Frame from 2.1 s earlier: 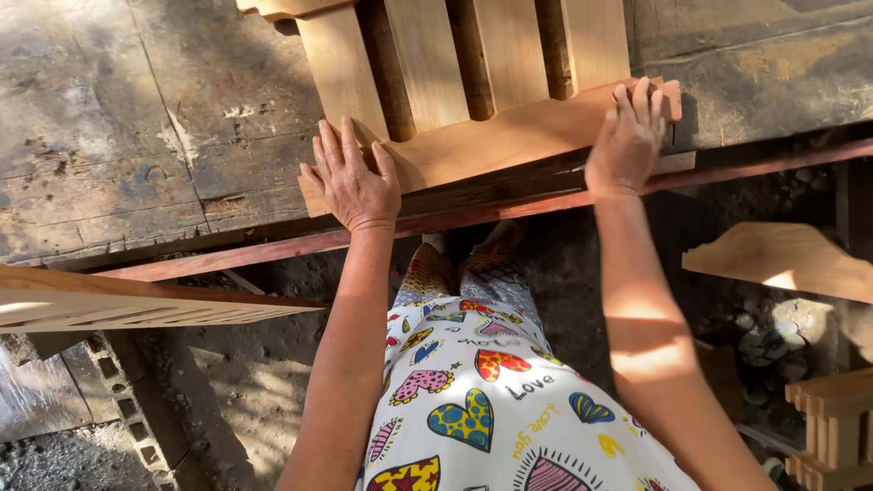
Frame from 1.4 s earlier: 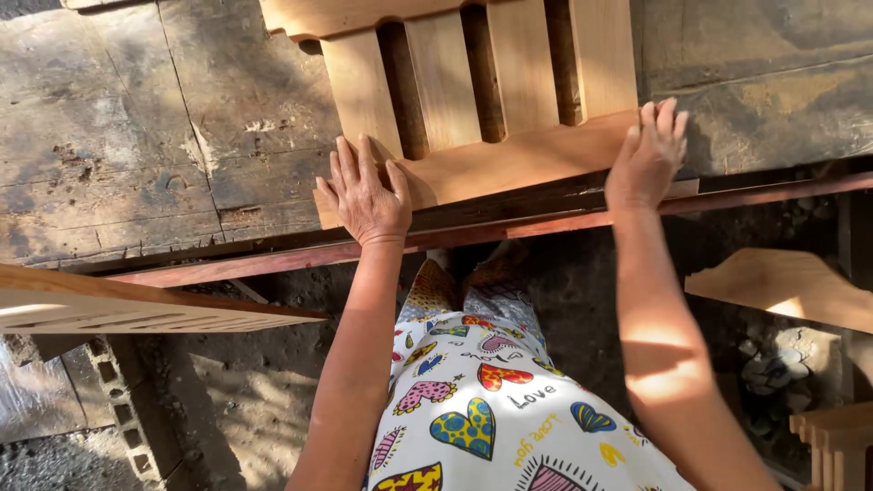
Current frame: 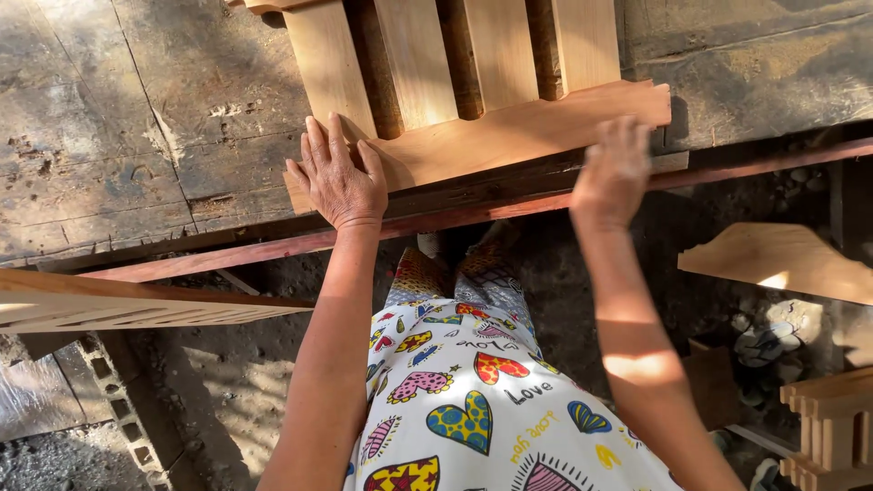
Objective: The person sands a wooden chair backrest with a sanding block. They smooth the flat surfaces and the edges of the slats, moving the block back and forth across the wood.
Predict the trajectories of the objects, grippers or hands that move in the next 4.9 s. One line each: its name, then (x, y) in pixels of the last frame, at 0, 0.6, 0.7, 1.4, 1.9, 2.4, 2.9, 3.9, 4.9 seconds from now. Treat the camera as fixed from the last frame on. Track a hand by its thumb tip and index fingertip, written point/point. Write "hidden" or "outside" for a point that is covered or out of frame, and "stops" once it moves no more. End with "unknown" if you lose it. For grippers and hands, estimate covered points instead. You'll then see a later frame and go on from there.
sanding block wrapped in reddish-brown sandpaper: hidden hidden hidden hidden hidden (441, 155) (487, 167) (453, 150) (572, 133)
left hand: (363, 146)/(332, 115) (360, 144)/(331, 113) (359, 145)/(330, 115) (358, 144)/(330, 113) (359, 145)/(331, 112) (360, 141)/(331, 110) (485, 140)/(486, 150) (500, 171)/(495, 152) (606, 156)/(599, 135)
right hand: (589, 147)/(594, 126) (638, 104)/(636, 80) (573, 116)/(577, 90) (579, 121)/(572, 98) (615, 124)/(616, 102) (430, 176)/(419, 156) (500, 142)/(496, 129) (647, 117)/(663, 84) (641, 110)/(632, 83)

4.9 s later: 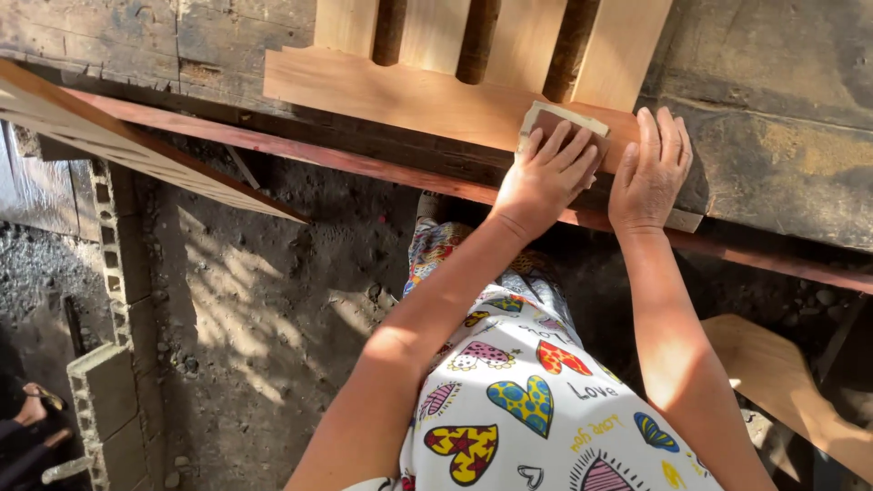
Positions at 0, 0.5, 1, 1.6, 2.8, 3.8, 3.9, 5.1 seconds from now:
sanding block wrapped in reddish-brown sandpaper: (563, 138) (359, 89) (310, 77) (490, 114) (405, 101) (577, 145) (614, 158) (301, 94)
left hand: (587, 175)/(588, 150) (401, 104)/(374, 76) (345, 101)/(343, 74) (490, 155)/(508, 131) (437, 122)/(409, 86) (603, 192)/(605, 164) (629, 203)/(635, 178) (351, 89)/(324, 72)
right hand: (638, 142)/(644, 111) (636, 142)/(640, 111) (637, 143)/(641, 113) (639, 147)/(642, 114) (652, 166)/(668, 153) (659, 162)/(666, 151) (660, 163)/(662, 152) (657, 167)/(654, 153)

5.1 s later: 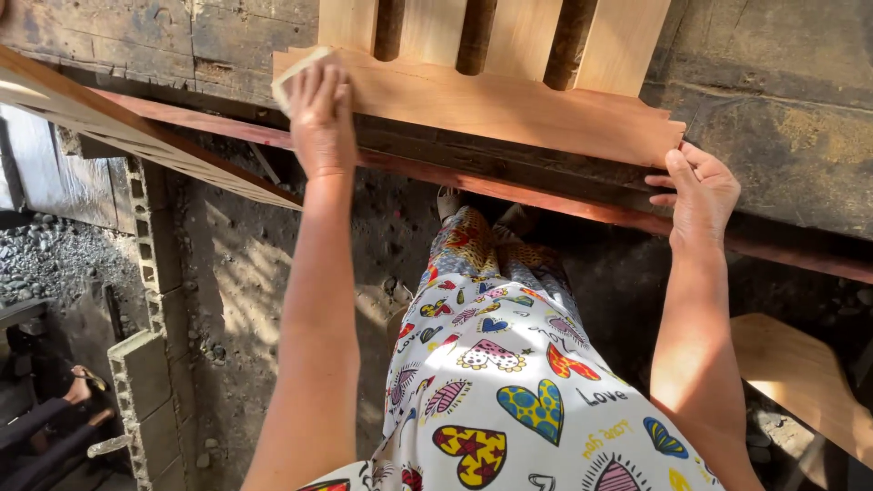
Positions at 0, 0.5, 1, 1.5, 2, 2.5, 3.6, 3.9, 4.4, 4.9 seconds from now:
sanding block wrapped in reddish-brown sandpaper: (308, 83) (520, 107) (432, 116) (290, 83) (613, 126) (337, 76) (413, 89) (545, 128) (317, 82) (529, 142)
left hand: (356, 77)/(331, 60) (525, 148)/(538, 125) (458, 152)/(456, 115) (334, 93)/(333, 76) (637, 174)/(646, 143) (381, 92)/(378, 73) (448, 112)/(452, 87) (571, 171)/(579, 139) (352, 83)/(349, 62) (408, 98)/(407, 83)
right hand: (673, 152)/(671, 138) (673, 153)/(667, 144) (680, 154)/(680, 153) (679, 157)/(683, 154) (676, 156)/(680, 153) (671, 158)/(674, 155) (596, 161)/(606, 135) (593, 164)/(606, 137) (534, 146)/(556, 113) (519, 135)/(533, 130)

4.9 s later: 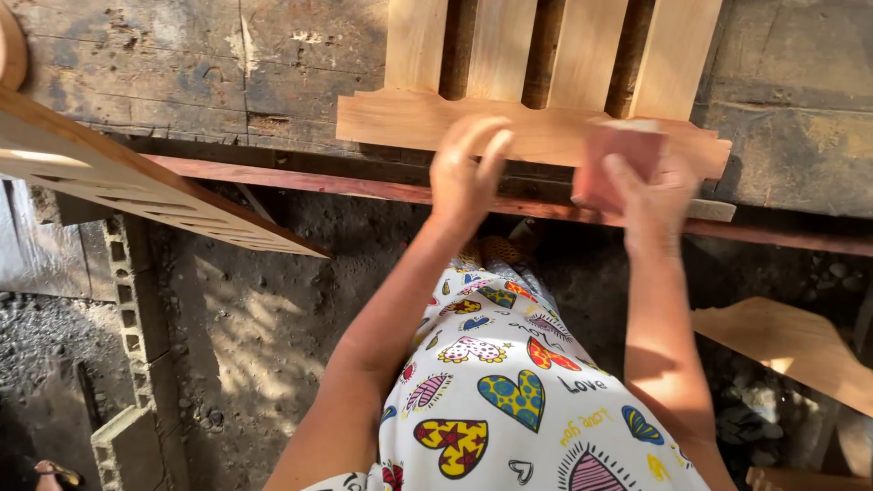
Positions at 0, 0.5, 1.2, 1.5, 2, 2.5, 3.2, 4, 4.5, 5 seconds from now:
sanding block wrapped in reddish-brown sandpaper: (618, 165) (590, 135) (577, 156) (669, 163) (532, 147) (597, 147) (591, 43) outside (603, 43) (591, 79)
left hand: (508, 136)/(507, 122) (417, 107)/(395, 77) (420, 106)/(400, 75) (421, 107)/(401, 76) (420, 106)/(400, 74) (421, 106)/(400, 73) (430, 88)/(410, 55) (431, 89)/(413, 56) (426, 78)/(398, 50) (422, 77)/(398, 50)
right hand: (606, 160)/(621, 155) (562, 147)/(576, 123) (559, 166)/(559, 149) (640, 171)/(640, 153) (507, 166)/(505, 144) (581, 166)/(586, 139) (567, 65)/(559, 39) (584, 25)/(580, 2) (574, 64)/(566, 40) (564, 114)/(552, 87)

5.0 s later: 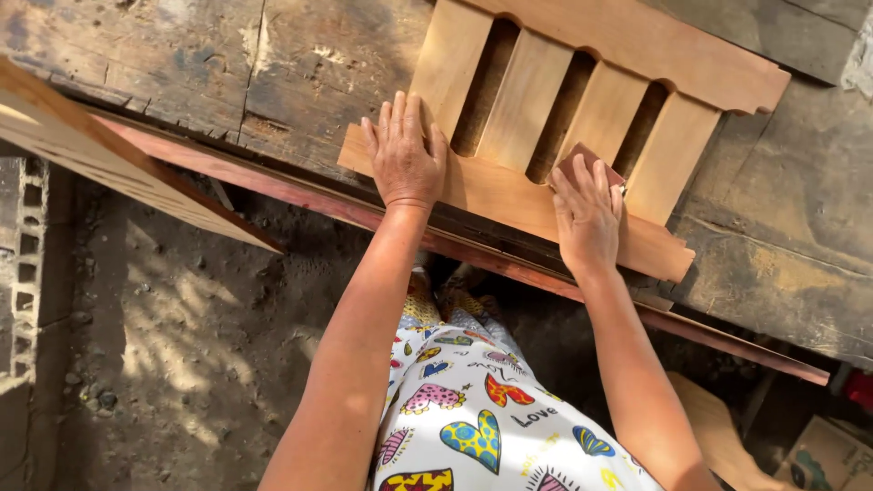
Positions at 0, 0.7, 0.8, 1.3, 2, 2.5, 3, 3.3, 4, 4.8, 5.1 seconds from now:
sanding block wrapped in reddish-brown sandpaper: (588, 176) (587, 183) (589, 181) (604, 149) (603, 129) (614, 112) (587, 191) (614, 113) (631, 112) (607, 101) (584, 184)
right hand: (557, 199)/(552, 172) (560, 200)/(559, 173) (564, 193)/(561, 171) (575, 168)/(575, 143) (573, 147)/(574, 123) (585, 130)/(581, 108) (559, 209)/(557, 183) (584, 129)/(581, 110) (599, 119)/(601, 99) (576, 119)/(574, 97) (553, 198)/(552, 170)

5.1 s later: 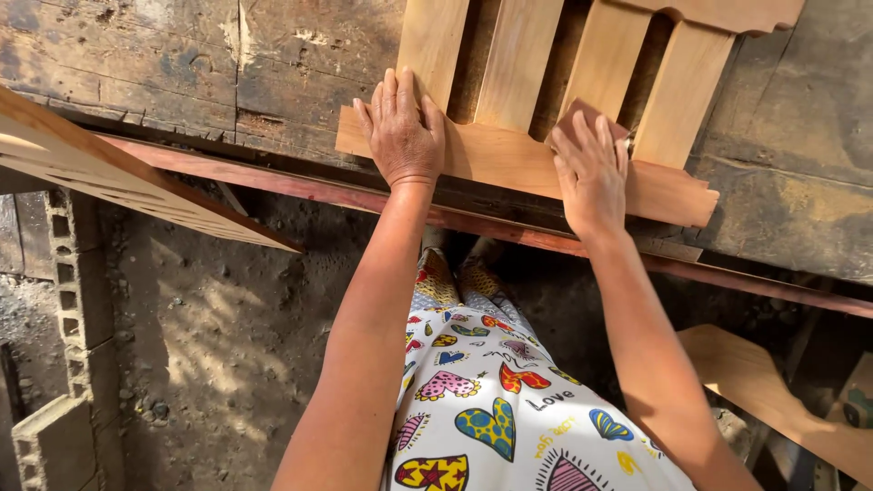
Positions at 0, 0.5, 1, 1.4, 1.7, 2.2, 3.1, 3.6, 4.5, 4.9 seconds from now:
sanding block wrapped in reddish-brown sandpaper: (589, 134) (619, 46) (607, 91) (650, 88) (670, 150) (700, 70) (663, 129) (690, 52) (679, 135) (708, 70)
right hand: (558, 154)/(553, 124) (587, 73)/(583, 43) (573, 112)/(568, 91) (626, 101)/(617, 79) (642, 164)/(638, 142) (667, 94)/(668, 67) (631, 146)/(630, 118) (657, 76)/(651, 53) (651, 148)/(652, 123) (676, 92)/(678, 65)

